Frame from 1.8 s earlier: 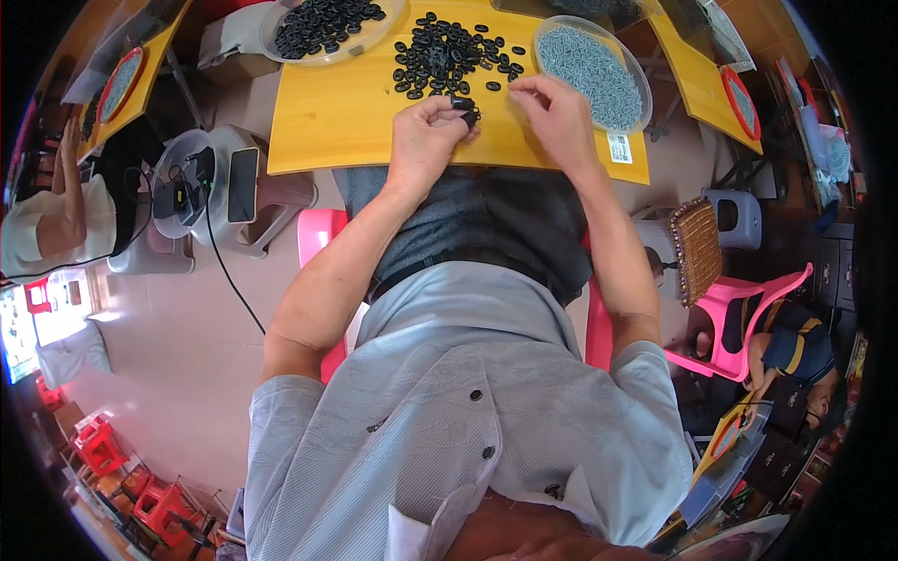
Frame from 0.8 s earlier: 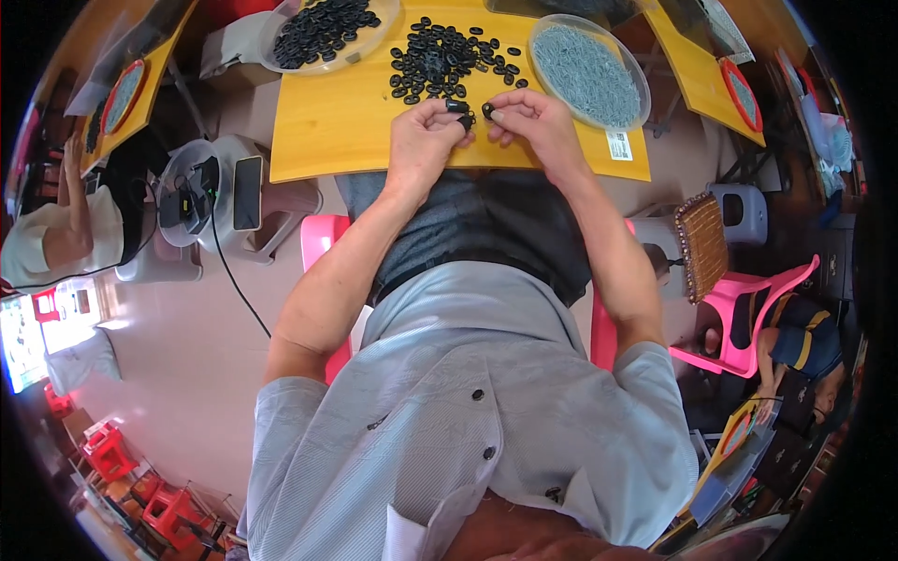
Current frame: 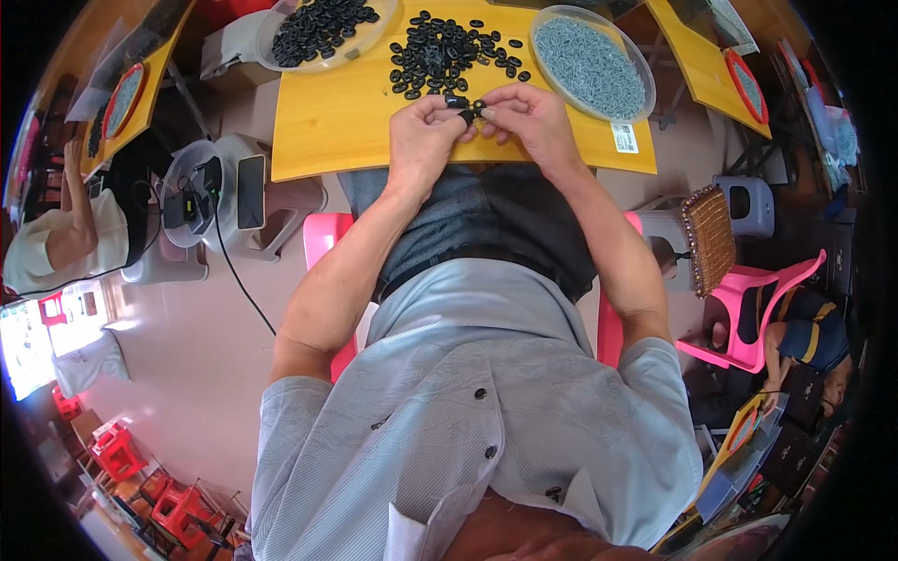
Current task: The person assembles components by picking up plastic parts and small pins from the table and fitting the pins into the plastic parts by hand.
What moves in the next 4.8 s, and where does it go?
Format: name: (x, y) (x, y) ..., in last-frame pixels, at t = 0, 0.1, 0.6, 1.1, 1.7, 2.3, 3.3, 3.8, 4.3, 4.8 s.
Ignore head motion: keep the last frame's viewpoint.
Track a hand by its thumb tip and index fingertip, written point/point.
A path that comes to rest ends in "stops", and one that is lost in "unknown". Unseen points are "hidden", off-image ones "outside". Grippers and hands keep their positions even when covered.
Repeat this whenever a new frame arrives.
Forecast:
black oval plastic shell: (478, 107) (479, 107) (478, 107) (483, 111) (489, 124) (492, 139) hidden hidden hidden hidden
small black plastic insert: (470, 112) (470, 112) (470, 112) (481, 118) (489, 124) (492, 139) hidden hidden hidden hidden
small black plastic insert: hidden hidden hidden hidden hidden hidden hidden (484, 76) (494, 129) (481, 117)
left hand: (462, 119)/(465, 110) (463, 119)/(466, 109) (462, 119)/(467, 108) (471, 123)/(476, 110) (480, 139)/(480, 119) (484, 148)/(483, 134) (492, 156)/(489, 148) (480, 132)/(480, 127) (485, 135)/(493, 126) (471, 127)/(483, 117)
right hand: (489, 111)/(485, 103) (489, 112)/(483, 104) (489, 110)/(483, 102) (496, 107)/(491, 100) (498, 122)/(503, 116) (500, 134)/(506, 128) (498, 42)/(495, 43) (497, 72)/(498, 71) (514, 135)/(506, 126) (592, 66)/(589, 60)

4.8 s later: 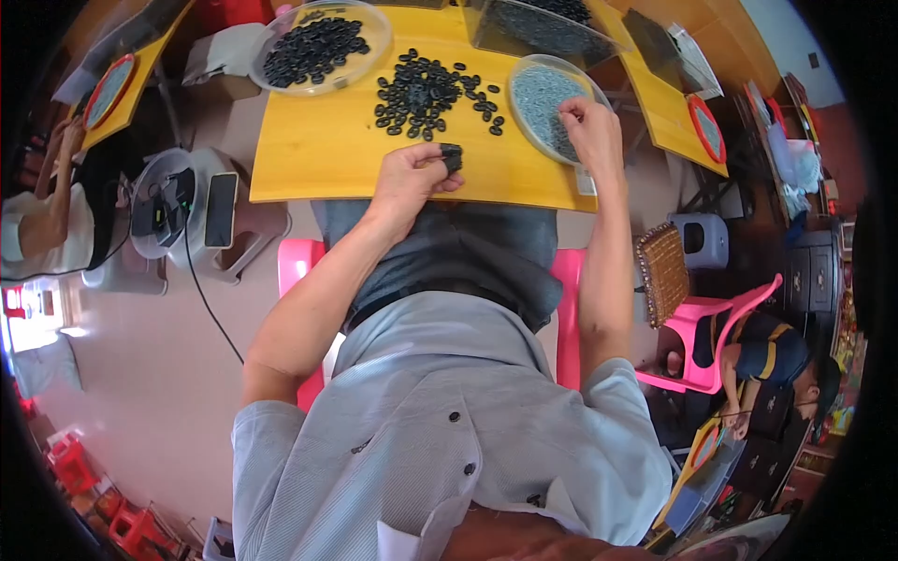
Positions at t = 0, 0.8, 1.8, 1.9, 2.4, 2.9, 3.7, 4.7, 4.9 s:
small black plastic insert: (457, 157) (450, 152) (455, 155) (454, 154) (456, 155) (445, 145) (441, 143) (445, 151) (447, 151)
left hand: (448, 166)/(459, 157) (439, 160)/(449, 148) (446, 163)/(454, 148) (446, 164)/(455, 148) (447, 165)/(452, 152) (436, 152)/(442, 139) (432, 152)/(437, 137) (436, 157)/(443, 146) (437, 157)/(445, 147)
right hand: (564, 114)/(562, 108) (566, 113)/(566, 113) (475, 154)/(473, 148) (474, 155)/(473, 148) (470, 154)/(470, 150) (476, 128)/(475, 125) (482, 138)/(475, 130) (470, 149)/(460, 139) (468, 150)/(459, 140)

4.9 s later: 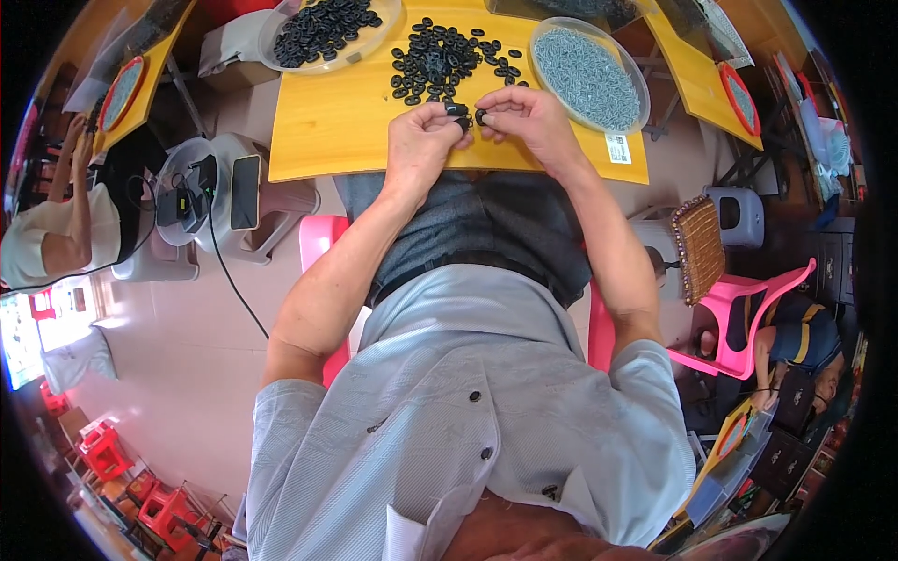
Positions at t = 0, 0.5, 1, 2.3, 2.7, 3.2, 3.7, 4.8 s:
black oval plastic shell: (481, 116) (474, 116) (471, 115) (486, 135) (488, 138) hidden hidden hidden
small black plastic insert: (467, 119) (465, 120) (465, 118) (486, 135) (488, 138) hidden hidden hidden
left hand: (458, 125)/(466, 115) (458, 126)/(465, 114) (457, 124)/(464, 114) (473, 142)/(471, 129) (479, 146)/(473, 132) (478, 147)/(470, 142) (484, 155)/(478, 151) (462, 116)/(466, 113)
right hand: (489, 117)/(479, 107) (486, 117)/(478, 109) (484, 115)/(477, 108) (493, 128)/(495, 122) (494, 132)/(497, 125) (459, 41)/(451, 39) (495, 58)/(485, 49) (489, 89)/(488, 88)

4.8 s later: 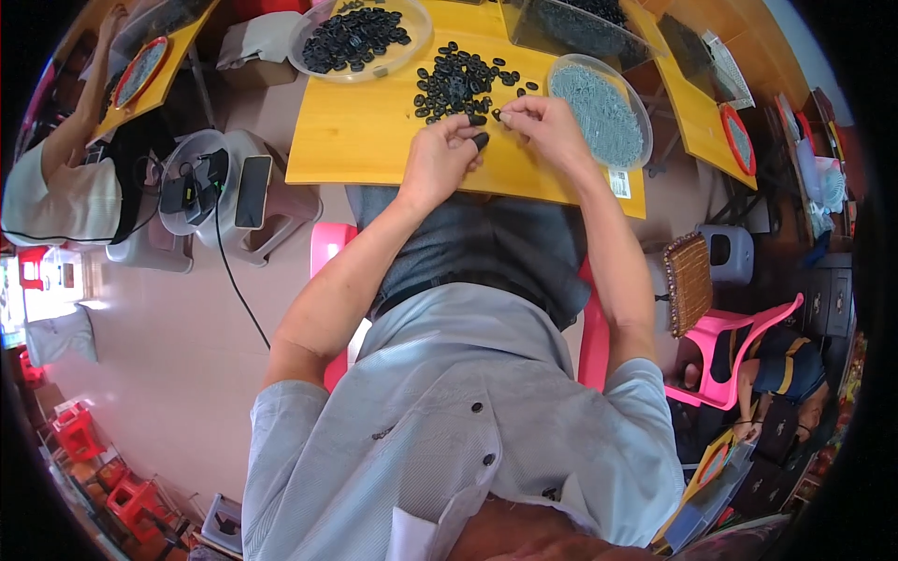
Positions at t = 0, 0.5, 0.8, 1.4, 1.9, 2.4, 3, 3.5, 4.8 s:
small black plastic insert: (497, 114) (485, 136) (484, 139) (483, 140) (482, 139) (488, 141) (451, 116) (464, 118) (492, 145)
small metal spring pin: hidden hidden hidden hidden hidden (564, 114) (529, 123) hidden (497, 144)
left hand: (480, 141)/(483, 138) (478, 139)/(482, 137) (478, 137)/(480, 135) (477, 142)/(481, 133) (474, 140)/(479, 132) (484, 140)/(486, 136) (446, 117)/(449, 111) (459, 121)/(460, 113) (482, 152)/(484, 140)
right hand: (508, 118)/(506, 117) (496, 141)/(492, 140) (497, 141)/(494, 138) (613, 141)/(608, 134) (617, 135)/(616, 134) (568, 118)/(565, 115) (539, 120)/(537, 114) (517, 116)/(516, 116) (503, 142)/(503, 136)

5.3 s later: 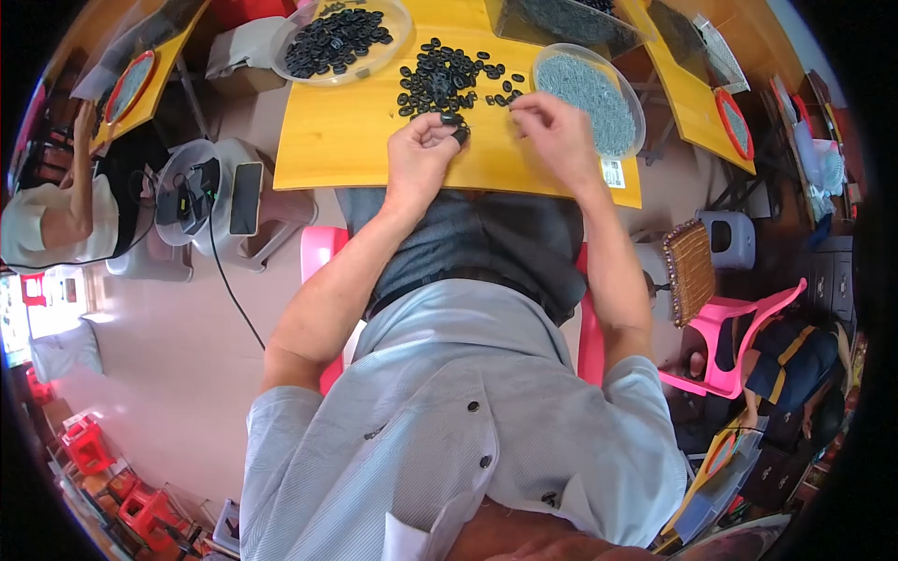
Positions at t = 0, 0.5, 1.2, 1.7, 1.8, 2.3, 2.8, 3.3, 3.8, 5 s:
black oval plastic shell: hidden (518, 120) (506, 129) (479, 136) (482, 134) (490, 125) (484, 129) (478, 132) (477, 133) (486, 151)
small black plastic insert: (464, 129) (440, 116) (467, 133) (467, 131) (470, 132) (465, 132) (467, 135) (470, 136) (468, 137) (486, 151)
left hand: (457, 135)/(458, 124) (435, 123)/(435, 112) (458, 136)/(461, 124) (460, 133)/(459, 122) (464, 133)/(463, 123) (458, 136)/(460, 124) (460, 140)/(463, 128) (465, 142)/(466, 130) (464, 142)/(467, 133) (475, 161)/(477, 142)
right hand: (518, 117)/(516, 111) (527, 131)/(526, 124) (516, 127)/(513, 126) (488, 137)/(484, 126) (488, 136)/(483, 125) (498, 125)/(488, 112) (490, 136)/(479, 118) (486, 137)/(479, 124) (486, 139)/(481, 128) (496, 148)/(495, 137)

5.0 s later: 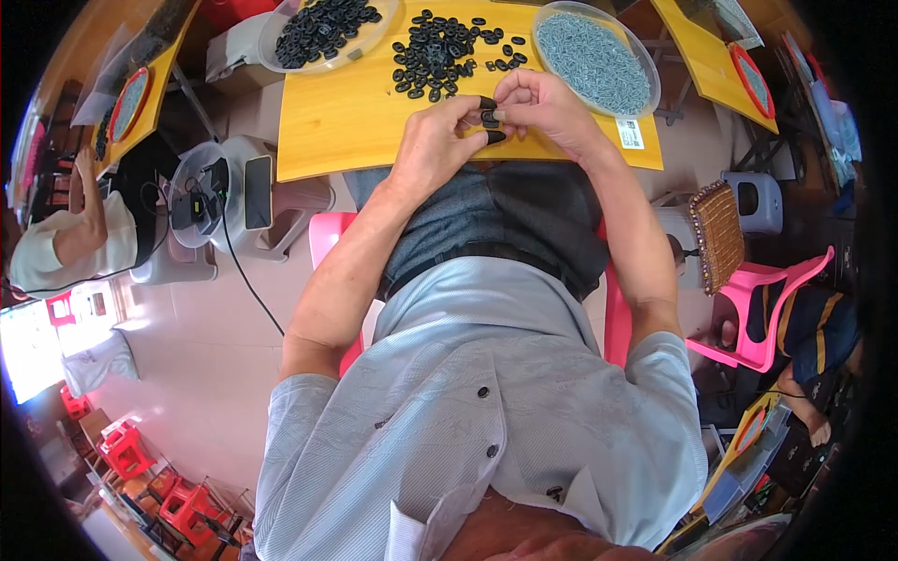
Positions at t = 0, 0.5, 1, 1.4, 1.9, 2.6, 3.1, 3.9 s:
small black plastic insert: hidden hidden hidden hidden (493, 64) (482, 117) (448, 89) (426, 82)
left hand: (479, 130)/(480, 110) (476, 131)/(471, 120) (487, 132)/(477, 124) (494, 155)/(489, 146) (496, 156)/(491, 147) (467, 124)/(475, 114) (439, 96)/(445, 83) (423, 88)/(422, 79)
right hand: (499, 114)/(498, 103) (494, 116)/(496, 107) (511, 109)/(511, 104) (477, 13)/(473, 11) (502, 61)/(498, 55) (493, 120)/(497, 114) (497, 52)/(493, 50) (516, 64)/(511, 63)

